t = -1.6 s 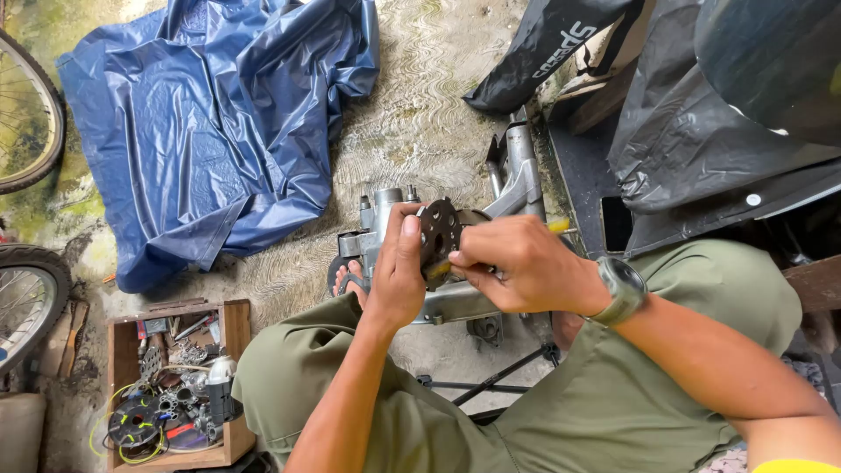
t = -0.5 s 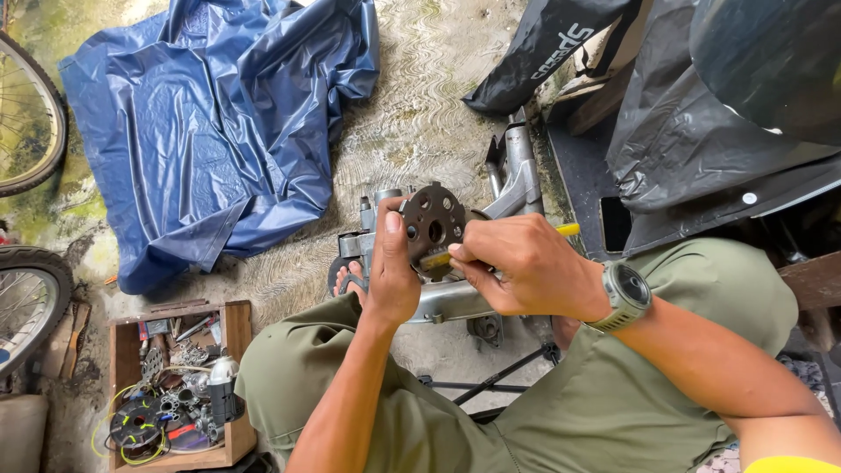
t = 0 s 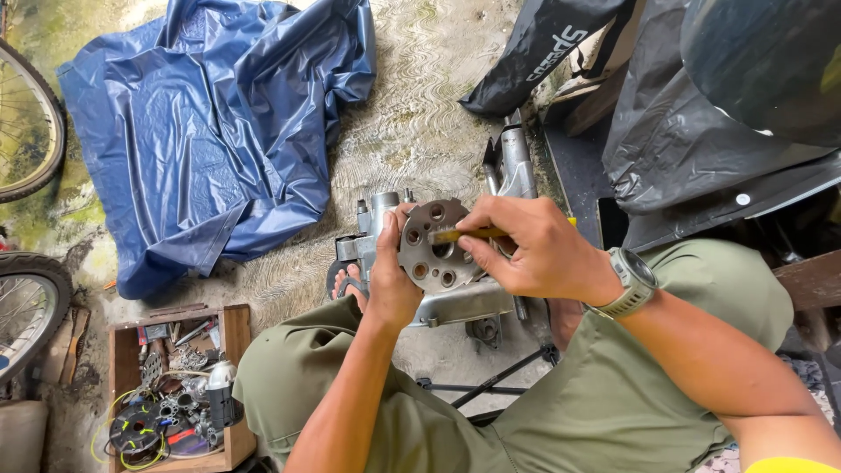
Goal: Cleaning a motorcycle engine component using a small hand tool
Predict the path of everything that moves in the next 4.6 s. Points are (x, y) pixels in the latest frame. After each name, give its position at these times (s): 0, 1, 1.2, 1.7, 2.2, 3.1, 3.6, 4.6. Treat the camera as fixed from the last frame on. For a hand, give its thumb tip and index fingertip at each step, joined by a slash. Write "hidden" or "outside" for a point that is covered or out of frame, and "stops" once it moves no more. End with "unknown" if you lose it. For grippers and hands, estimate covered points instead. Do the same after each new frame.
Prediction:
perforated round metal plate with center shaft: (442, 246) (440, 246) (445, 249) (442, 247) (436, 245) (439, 250) (429, 249) (419, 246)
small yellow-handled wire brush: (497, 231) (497, 233) (497, 231) (508, 212) (495, 234) (495, 226) (517, 203) (506, 227)
left hand: (386, 213)/(426, 207) (396, 224)/(449, 207) (396, 224)/(450, 210) (384, 217)/(431, 205) (405, 230)/(434, 219) (407, 232)/(444, 229) (401, 207)/(437, 194) (388, 222)/(418, 200)
right hand: (463, 238)/(462, 231) (454, 242)/(466, 251) (453, 238)/(463, 245) (475, 213)/(481, 206) (463, 230)/(467, 226) (468, 224)/(476, 224) (485, 198)/(489, 196) (470, 231)/(481, 234)

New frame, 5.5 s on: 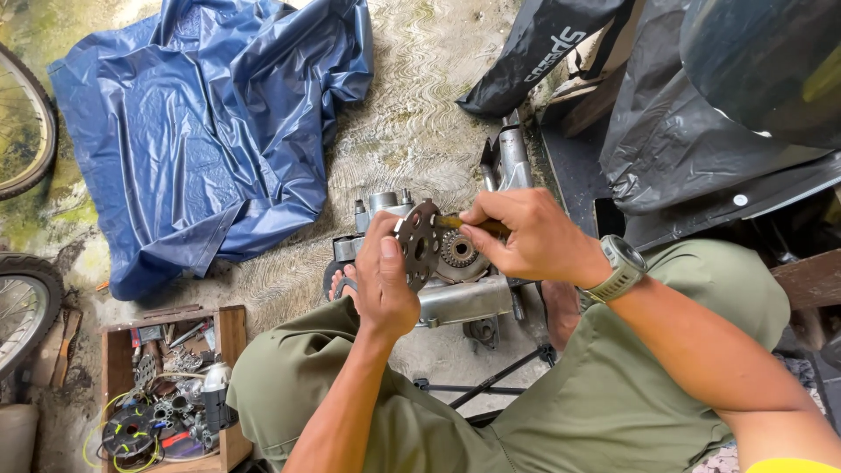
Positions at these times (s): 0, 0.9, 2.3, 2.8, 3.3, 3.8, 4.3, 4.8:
perforated round metal plate with center shaft: (419, 246) (419, 248) (398, 245) (399, 242) (393, 237) (413, 236) (426, 209) (403, 225)
small yellow-handled wire brush: (499, 230) (511, 217) (465, 256) (490, 242) (487, 211) (482, 215) (493, 191) (488, 154)
left hand: (384, 241)/(423, 225) (382, 239)/(418, 240) (347, 245)/(399, 220) (358, 242)/(401, 223) (338, 236)/(386, 208) (360, 211)/(407, 213) (401, 213)/(384, 181) (366, 202)/(421, 173)
right hand: (465, 226)/(473, 229) (463, 223)/(474, 238) (447, 254)/(453, 255) (444, 244)/(451, 255) (477, 199)/(471, 192) (455, 215)/(465, 187) (469, 183)/(484, 161) (468, 161)/(478, 132)

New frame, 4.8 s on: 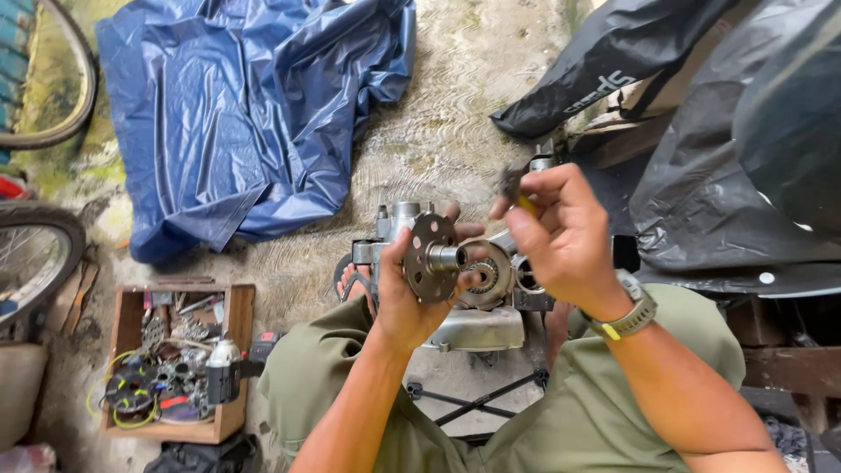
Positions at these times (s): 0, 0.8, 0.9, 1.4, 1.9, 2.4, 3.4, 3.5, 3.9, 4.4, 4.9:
perforated round metal plate with center shaft: (432, 258) (440, 292) (437, 306) (428, 384) (422, 399) (443, 399) (449, 406) (441, 403) (445, 397) stops
small yellow-handled wire brush: (530, 210) (523, 271) (516, 307) (469, 467) outside outside outside outside outside stops
left hand: (401, 232)/(457, 208) (386, 257)/(469, 236) (384, 271)/(461, 244) (389, 338)/(439, 341) (385, 350)/(430, 360) (415, 352)/(455, 363) (421, 358)/(465, 369) (410, 357)/(456, 369) (412, 352)/(459, 360) (414, 353)/(461, 356) (412, 351)/(458, 352)
right hand: (510, 214)/(523, 186) (493, 273)/(493, 263) (487, 308)/(487, 301) (449, 456)/(442, 455) outside outside outside outside outside stops

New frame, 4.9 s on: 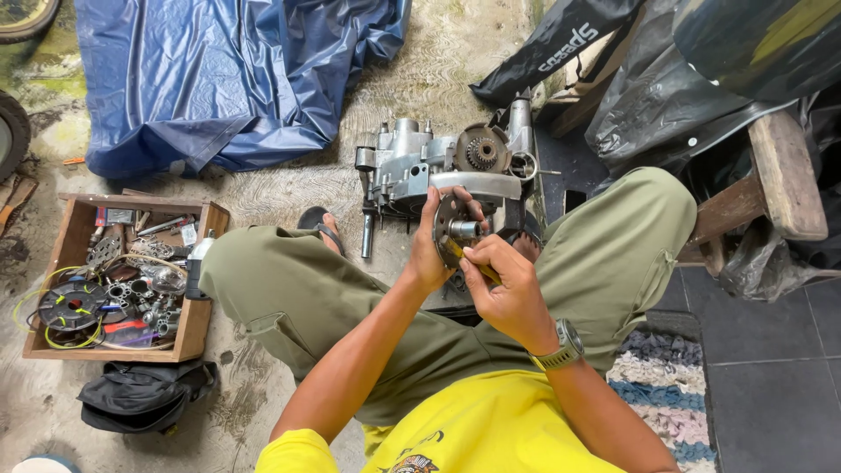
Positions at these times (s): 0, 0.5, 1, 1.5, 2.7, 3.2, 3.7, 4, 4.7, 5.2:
perforated round metal plate with center shaft: (453, 230) (448, 224) (460, 220) (460, 217) (462, 207) (468, 210) (464, 208) (465, 211) stops
small yellow-handled wire brush: (489, 271) (473, 258) (486, 257) (485, 255) (474, 249) (484, 243) (481, 243) (483, 243) (474, 242) (482, 243)
left hand: (429, 188)/(466, 195) (426, 194)/(463, 177) (442, 192)/(474, 166) (437, 190)/(474, 170) (436, 180)/(479, 163) (438, 185)/(482, 167) (434, 186)/(476, 167) (435, 187)/(478, 169) stops
right hand: (464, 254)/(466, 265) (460, 254)/(461, 255) (473, 249)/(468, 244) (469, 246)/(465, 240) (471, 250)/(462, 226) (478, 240)/(469, 211) (474, 242)/(463, 214) stops

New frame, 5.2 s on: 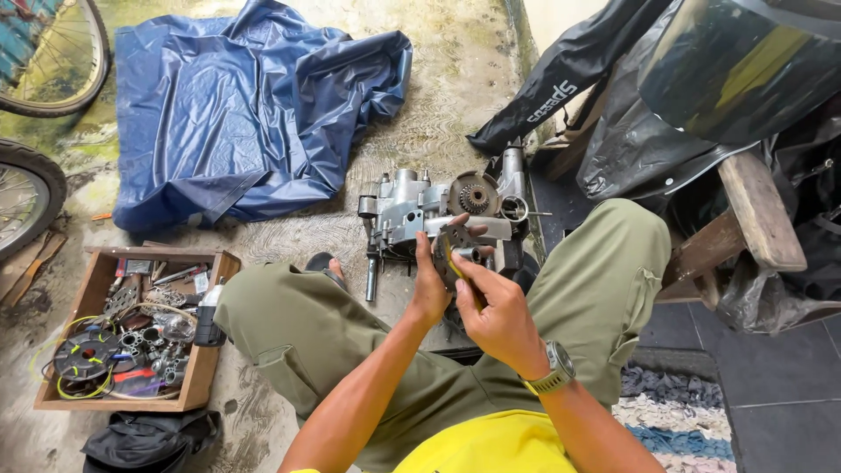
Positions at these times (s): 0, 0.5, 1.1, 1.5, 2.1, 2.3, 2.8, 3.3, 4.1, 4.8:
perforated round metal plate with center shaft: (452, 255) (453, 259) (455, 256) (454, 257) (450, 255) (451, 257) (454, 257) (455, 257) (465, 247) (490, 234)
small yellow-handled wire brush: (468, 280) (472, 284) (473, 283) (472, 281) (467, 277) (467, 283) (470, 275) (468, 274) (478, 267) (499, 263)
left hand: (416, 233)/(469, 215) (420, 234)/(470, 216) (419, 233)/(470, 214) (420, 234)/(469, 216) (417, 232)/(465, 212) (417, 235)/(462, 217) (421, 235)/(466, 217) (424, 234)/(471, 217) (435, 223)/(480, 201) (446, 209)/(505, 189)
right hand: (459, 279)/(450, 256) (463, 279)/(454, 257) (464, 279)/(454, 257) (465, 277)/(456, 254) (462, 274)/(452, 248) (461, 282)/(449, 255) (464, 276)/(455, 249) (466, 272)/(453, 246) (476, 270)/(467, 240) (490, 258)/(483, 229)

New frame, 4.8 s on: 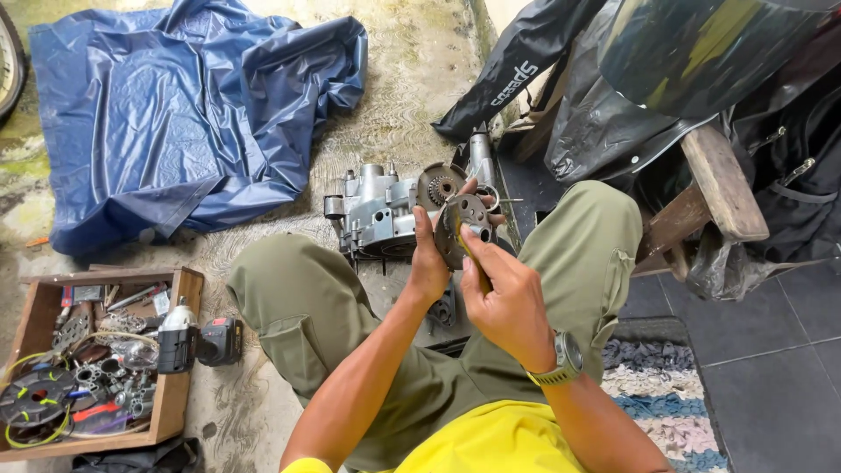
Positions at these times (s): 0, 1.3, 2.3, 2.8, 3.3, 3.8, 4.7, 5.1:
perforated round metal plate with center shaft: (463, 230) (450, 224) (441, 145) (442, 149) (445, 154) (451, 140) (467, 137) (451, 143)
small yellow-handled wire brush: (474, 263) (502, 223) (488, 130) (482, 133) (486, 139) (504, 136) (522, 134) (508, 132)
left hand: (414, 209)/(474, 181) (422, 206)/(461, 184) (418, 118)/(445, 156) (418, 124)/(446, 157) (423, 119)/(457, 160) (439, 118)/(442, 161) (469, 80)/(483, 133) (421, 108)/(463, 113)
right hand: (465, 258)/(454, 228) (494, 222)/(486, 215) (487, 129)/(483, 132) (482, 129)/(480, 135) (483, 132)/(479, 138) (506, 134)/(499, 140) (519, 136)/(507, 128) (508, 132)/(498, 123)

